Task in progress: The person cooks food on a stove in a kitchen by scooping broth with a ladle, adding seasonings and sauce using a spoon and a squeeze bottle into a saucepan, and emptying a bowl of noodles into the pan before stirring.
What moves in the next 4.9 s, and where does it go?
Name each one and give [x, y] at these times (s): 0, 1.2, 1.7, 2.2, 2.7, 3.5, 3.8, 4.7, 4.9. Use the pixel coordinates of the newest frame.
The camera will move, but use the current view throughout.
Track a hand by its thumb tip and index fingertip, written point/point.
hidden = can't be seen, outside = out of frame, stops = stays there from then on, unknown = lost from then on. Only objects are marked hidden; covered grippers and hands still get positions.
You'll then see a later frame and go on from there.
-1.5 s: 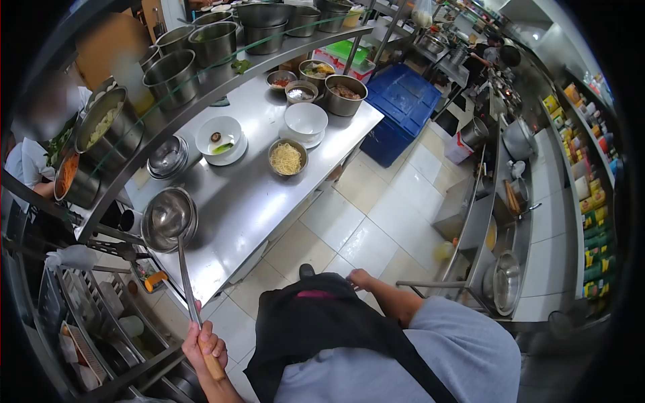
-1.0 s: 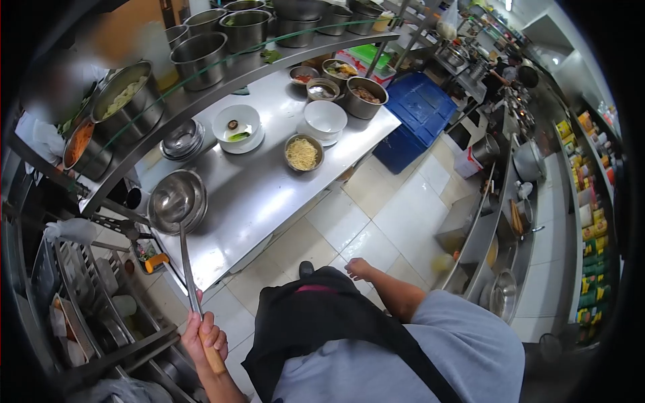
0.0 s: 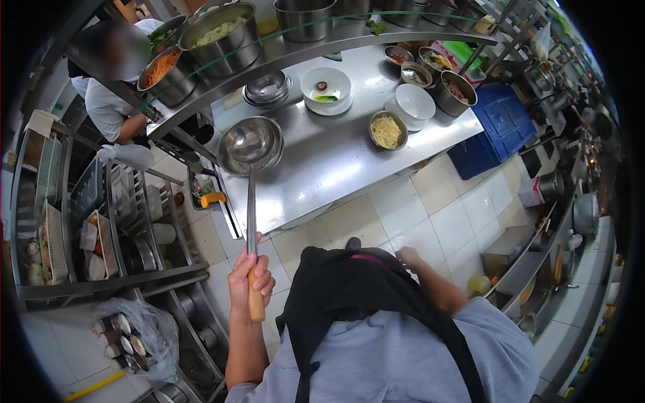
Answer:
steel ladle with wooden handle: [252, 201] [257, 200] [256, 196] [255, 192] [238, 184] hidden hidden [232, 133] [230, 126]

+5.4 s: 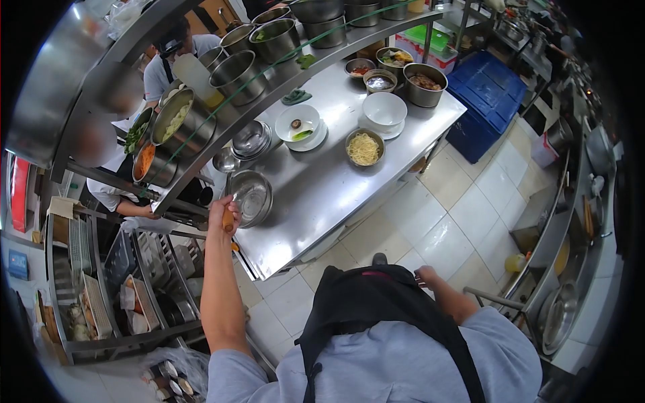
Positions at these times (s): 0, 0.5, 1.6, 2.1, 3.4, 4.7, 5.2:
steel ladle with wooden handle: [227, 183] [217, 181] [218, 184] [217, 183] [216, 181] [304, 351] outside
left hand: [229, 192]/[230, 196] [217, 185]/[216, 190] [219, 187]/[218, 192] [218, 186]/[218, 191] [213, 181]/[215, 186] [338, 373]/[328, 358] outside
right hand: [414, 271]/[415, 271] [413, 264]/[415, 264] [414, 262]/[415, 262] [413, 266]/[414, 265] [412, 264]/[413, 263] [351, 230]/[355, 228] [313, 304]/[316, 301]

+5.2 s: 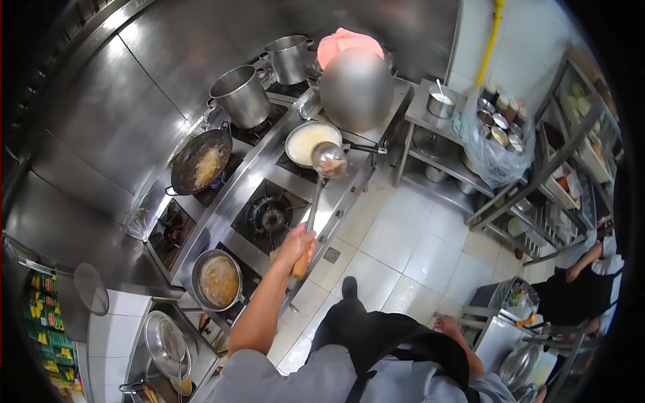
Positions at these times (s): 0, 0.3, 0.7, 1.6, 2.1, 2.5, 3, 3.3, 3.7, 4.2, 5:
steel ladle with wooden handle: [315, 201] [281, 172] [222, 295] [217, 318] [214, 321] [219, 332] [223, 332] [212, 328] [227, 366] outside outside
metal spoon: hidden hidden hidden hidden hidden hidden hidden hidden hidden [68, 378] [137, 375]
left hand: [317, 232]/[319, 228] [275, 195]/[284, 187] [250, 317]/[236, 310] [239, 337]/[226, 329] [236, 344]/[224, 335] [233, 349]/[222, 340] [238, 348]/[225, 337] [242, 358]/[228, 353] [262, 388]/[259, 384] outside outside
right hand: [439, 315]/[438, 319] [421, 274]/[422, 275] [430, 273]/[433, 275] [409, 285]/[412, 285] [368, 272]/[370, 271] [354, 275]/[355, 276] [360, 276]/[360, 275] [299, 293]/[301, 292] [85, 393]/[84, 393] [68, 372]/[66, 368] [144, 386]/[140, 382]

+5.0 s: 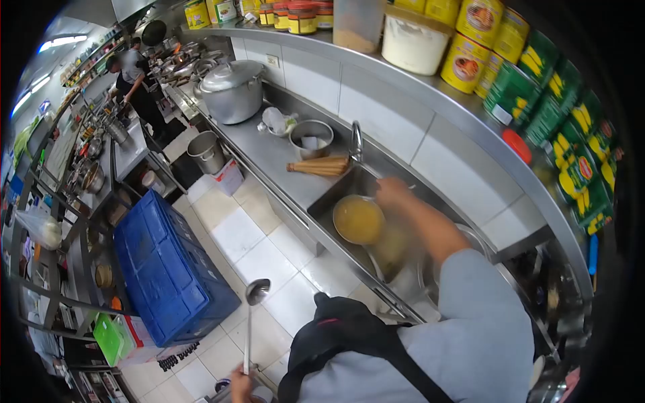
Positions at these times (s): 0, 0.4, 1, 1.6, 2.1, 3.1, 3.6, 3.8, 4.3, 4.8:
steel ladle with wooden handle: [249, 332] [231, 284] [212, 299] [222, 293] [226, 296] [232, 318] [222, 318] [216, 308] [226, 302] [229, 299]
metal spoon: [405, 189] hidden hidden [360, 206] [356, 208] [361, 204] [364, 202] [374, 214] [369, 220] hidden
left hand: [251, 368]/[249, 363] [236, 334]/[228, 321] [226, 338]/[218, 329] [245, 334]/[240, 328] [246, 334]/[241, 327] [251, 346]/[241, 339] [249, 346]/[242, 340] [244, 341]/[237, 335] [246, 335]/[238, 327] [252, 333]/[248, 328]
right hand: [380, 189]/[378, 177] [360, 176]/[357, 166] [349, 197]/[350, 196] [349, 196]/[349, 195] [352, 190]/[342, 197] [355, 183]/[347, 195] [352, 187]/[356, 194] [357, 190]/[360, 197] [351, 199]/[351, 204] [362, 195]/[367, 198]

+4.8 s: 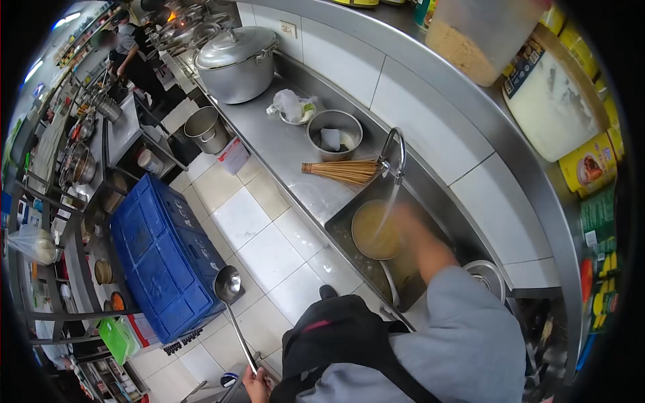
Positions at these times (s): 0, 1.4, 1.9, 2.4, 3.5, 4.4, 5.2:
steel ladle with wooden handle: [238, 330] [246, 330] [237, 320] [415, 388] [477, 379] [485, 381] [486, 380]
metal spoon: hidden [398, 170] [414, 255] outside outside [498, 373] [510, 389]
left hand: [264, 366]/[259, 360] [267, 368]/[261, 360] [258, 365]/[253, 359] outside [464, 392]/[462, 388] [468, 400]/[468, 392] [466, 401]/[467, 392]
right hand: [386, 205]/[391, 207] [396, 157]/[389, 156] [402, 262]/[398, 254] outside outside [504, 381]/[501, 377] [515, 397]/[512, 394]

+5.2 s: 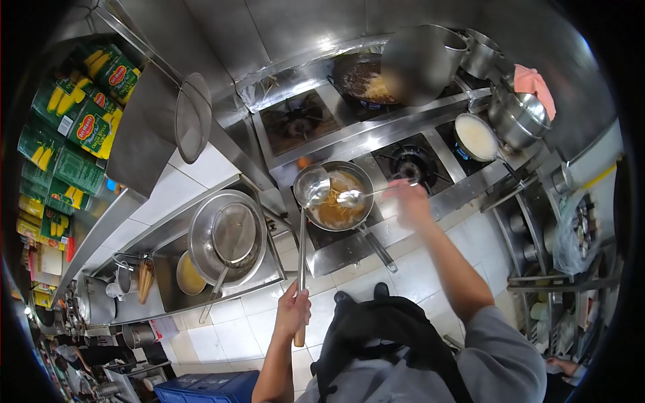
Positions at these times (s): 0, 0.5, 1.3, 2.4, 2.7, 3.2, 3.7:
steel ladle with wooden handle: [302, 247] [311, 241] [311, 240] [315, 248] [313, 241] [316, 237] [315, 247]
metal spoon: [370, 193] [530, 267] [503, 256] [368, 204] [372, 199] [555, 299] [480, 381]
left hand: [307, 289]/[307, 279] [311, 280]/[311, 283] [313, 283]/[312, 277] [313, 297]/[311, 283] [311, 305]/[302, 286] [317, 283]/[316, 274] [315, 284]/[305, 268]
right hand: [403, 177]/[393, 184] [565, 157]/[549, 203] [525, 220]/[516, 237] [395, 197]/[387, 199] [404, 191]/[394, 195] [586, 187]/[567, 234] [568, 224]/[508, 295]

